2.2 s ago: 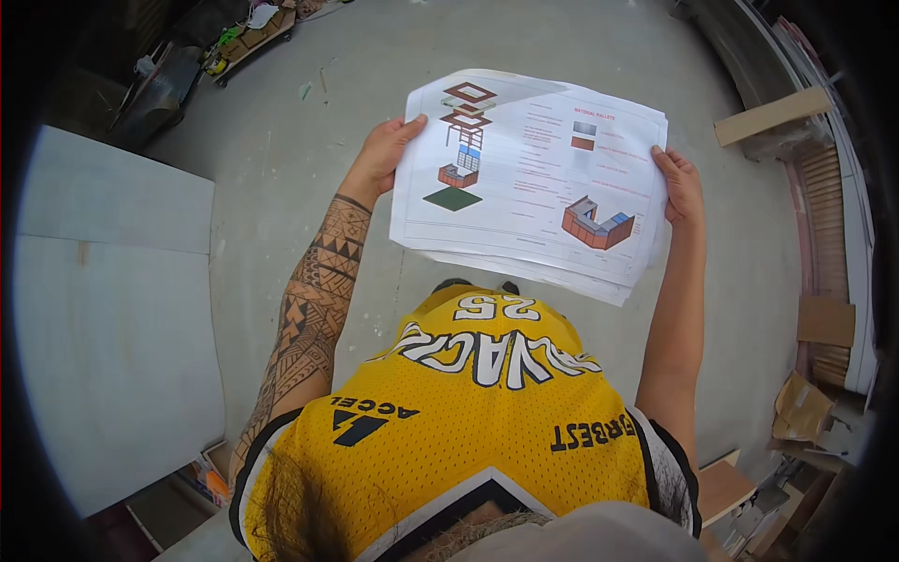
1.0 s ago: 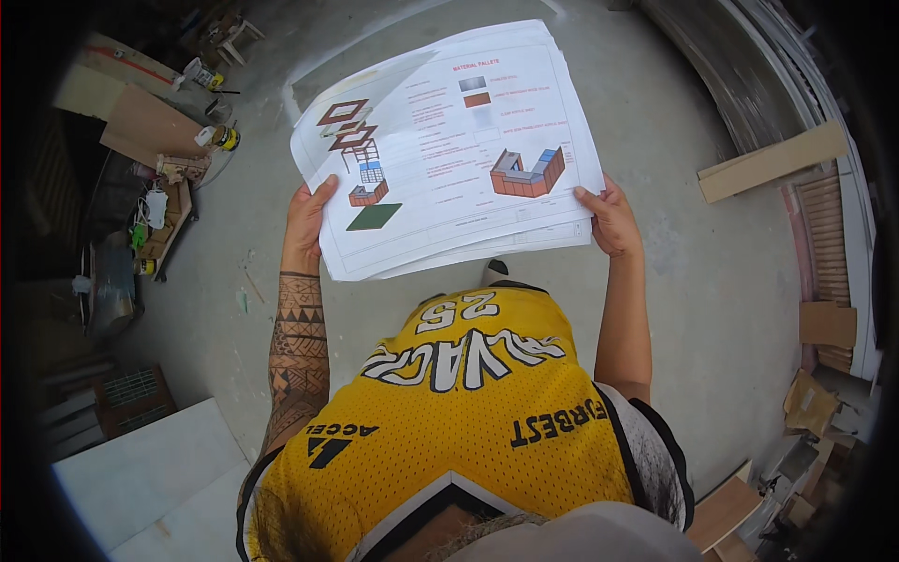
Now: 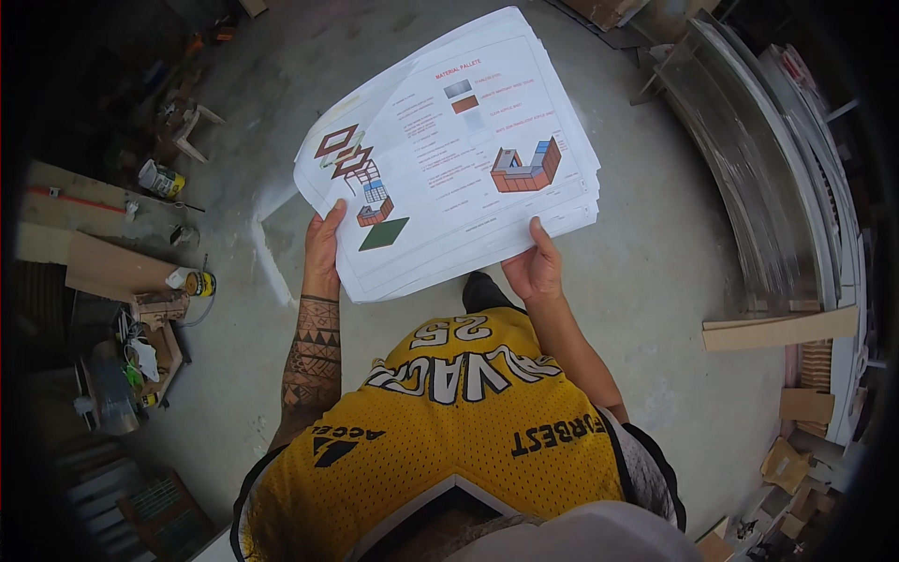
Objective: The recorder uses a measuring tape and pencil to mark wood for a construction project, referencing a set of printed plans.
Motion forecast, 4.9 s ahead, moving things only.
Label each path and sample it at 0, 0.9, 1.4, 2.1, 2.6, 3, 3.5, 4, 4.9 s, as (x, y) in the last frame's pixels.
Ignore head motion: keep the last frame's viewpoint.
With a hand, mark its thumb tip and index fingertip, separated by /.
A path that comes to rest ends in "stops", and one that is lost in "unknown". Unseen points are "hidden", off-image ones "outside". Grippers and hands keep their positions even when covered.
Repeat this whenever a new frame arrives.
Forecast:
stack of printed plans: (447, 162) (538, 146) (529, 63) (557, 63) (515, 40) (479, 30) (534, 20) (522, 28) (467, 57)
yellow pencil: hidden hidden (389, 46) (424, 36) (397, 47) (359, 1) hidden hidden (139, 312)
left hand: (345, 197)/(351, 183) (409, 129)/(431, 127) (397, 60)/(408, 66) (452, 63)/(449, 54) (426, 71)/(422, 71) (380, 34)/(375, 31) (325, 68)/(304, 67) (389, 319)/(373, 319) (295, 327)/(299, 339)
right hand: (541, 215)/(522, 189) (573, 197)/(568, 178) (569, 132)/(567, 114) (598, 120)/(598, 107) (560, 87)/(559, 73) (532, 66)/(530, 52) (562, 57)/(560, 47) (546, 59)/(548, 48) (492, 59)/(485, 60)

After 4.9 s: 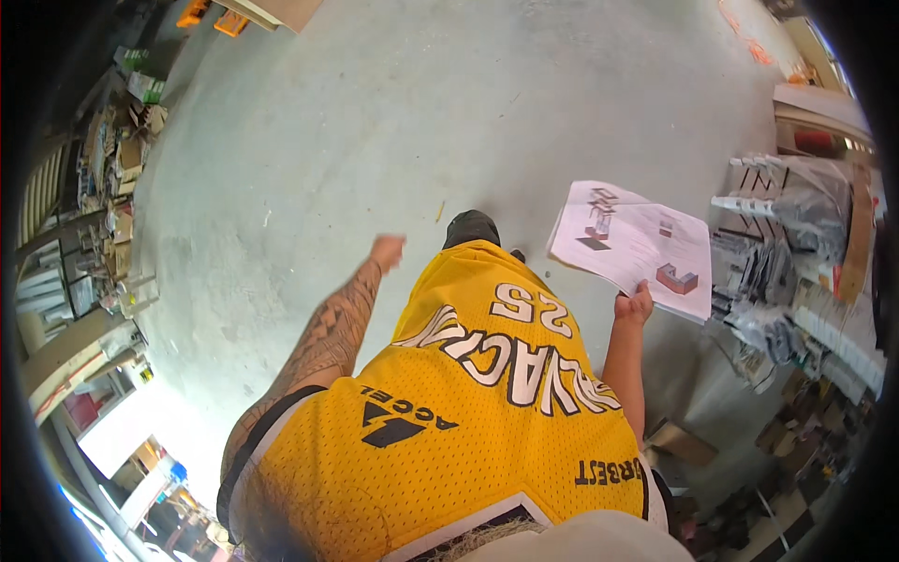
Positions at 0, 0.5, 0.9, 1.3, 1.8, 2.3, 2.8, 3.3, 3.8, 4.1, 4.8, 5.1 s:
stack of printed plans: (635, 246) (578, 193) (551, 198) (622, 224) (607, 229) (556, 190) (494, 174) (568, 145) (604, 176) (617, 145) (609, 107) (610, 124)
yellow pencil: (441, 212) (441, 212) (441, 212) (441, 212) (405, 277) (383, 310) (335, 255) (410, 133) (504, 25) hidden hidden hidden
left hand: (397, 243)/(391, 251) (410, 249)/(415, 249) (447, 336)/(446, 338) (483, 310)/(474, 313) (418, 290)/(401, 281) (400, 321)/(395, 315) (336, 258)/(336, 248) (358, 186)/(350, 188) (502, 26)/(493, 33) (400, 93)/(401, 87) (470, 14)/(463, 23) (488, 15)/(484, 24)
right hand: (641, 265)/(639, 255) (611, 228)/(616, 212) (592, 234)/(596, 220) (666, 273)/(661, 258) (653, 276)/(652, 258) (594, 235)/(599, 219) (509, 207)/(511, 197) (564, 181)/(572, 175) (589, 203)/(598, 200) (599, 173)/(609, 172) (601, 145)/(608, 139) (601, 160)/(604, 152)

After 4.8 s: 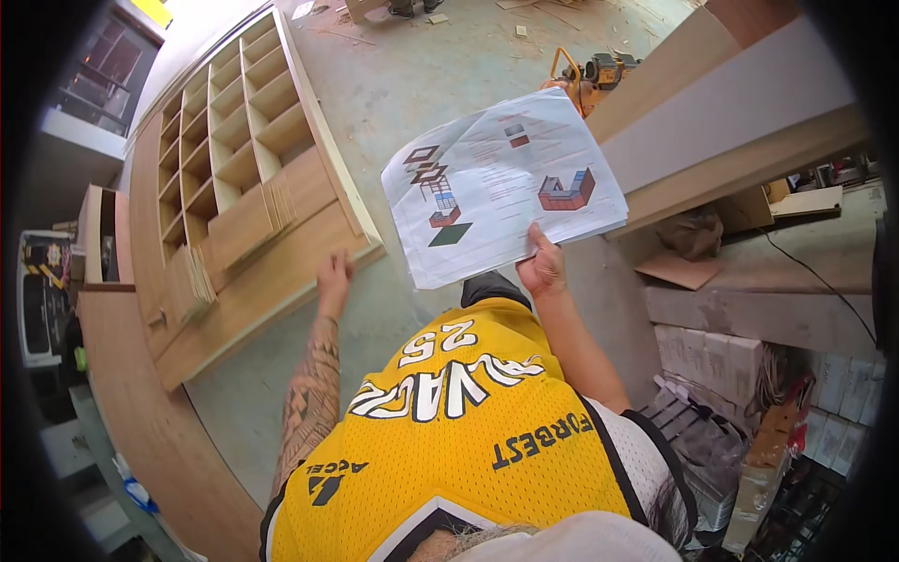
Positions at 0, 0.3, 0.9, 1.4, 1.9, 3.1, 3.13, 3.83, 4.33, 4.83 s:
stack of printed plans: (500, 185) (516, 191) (509, 181) (468, 152) (433, 175) (403, 194) (401, 195) (406, 194) (413, 193) (413, 197)
yellow pencil: hidden hidden hidden (315, 215) (391, 204) (459, 143) (458, 142) (454, 146) (452, 152) (441, 158)
left hand: (344, 251)/(350, 260) (354, 241)/(361, 246) (437, 399)/(438, 409) (313, 224)/(314, 223) (389, 215)/(387, 209) (452, 187)/(453, 176) (451, 188)/(453, 177) (445, 189)/(447, 182) (442, 200)/(443, 191) (432, 198)/(432, 192)
right hand: (535, 220)/(531, 205) (547, 225)/(540, 212) (546, 199)/(540, 186) (507, 173)/(500, 162) (466, 186)/(457, 179) (442, 220)/(438, 205) (441, 220)/(437, 205) (445, 217)/(439, 206) (450, 219)/(445, 206) (452, 218)/(449, 205)

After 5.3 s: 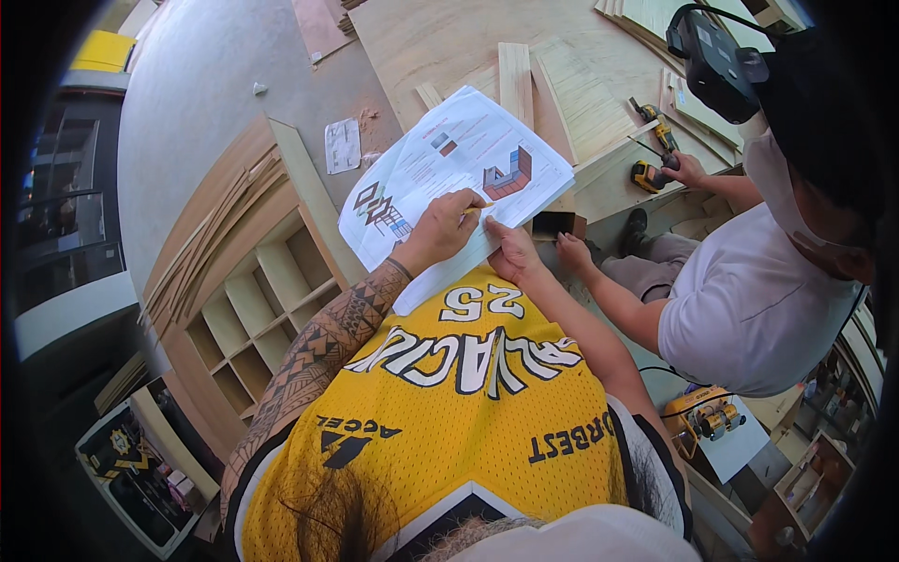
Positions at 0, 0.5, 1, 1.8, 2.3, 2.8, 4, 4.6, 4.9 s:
yellow pencil: (473, 209) (474, 203) (473, 191) (477, 194) (471, 201) (401, 211) (330, 221) hidden hidden
left hand: (474, 209)/(477, 200) (480, 205)/(482, 196) (471, 195)/(472, 187) (485, 193)/(488, 184) (474, 202)/(477, 193) (407, 215)/(407, 200) (346, 213)/(337, 200) (384, 304)/(384, 306) (375, 275)/(379, 277)

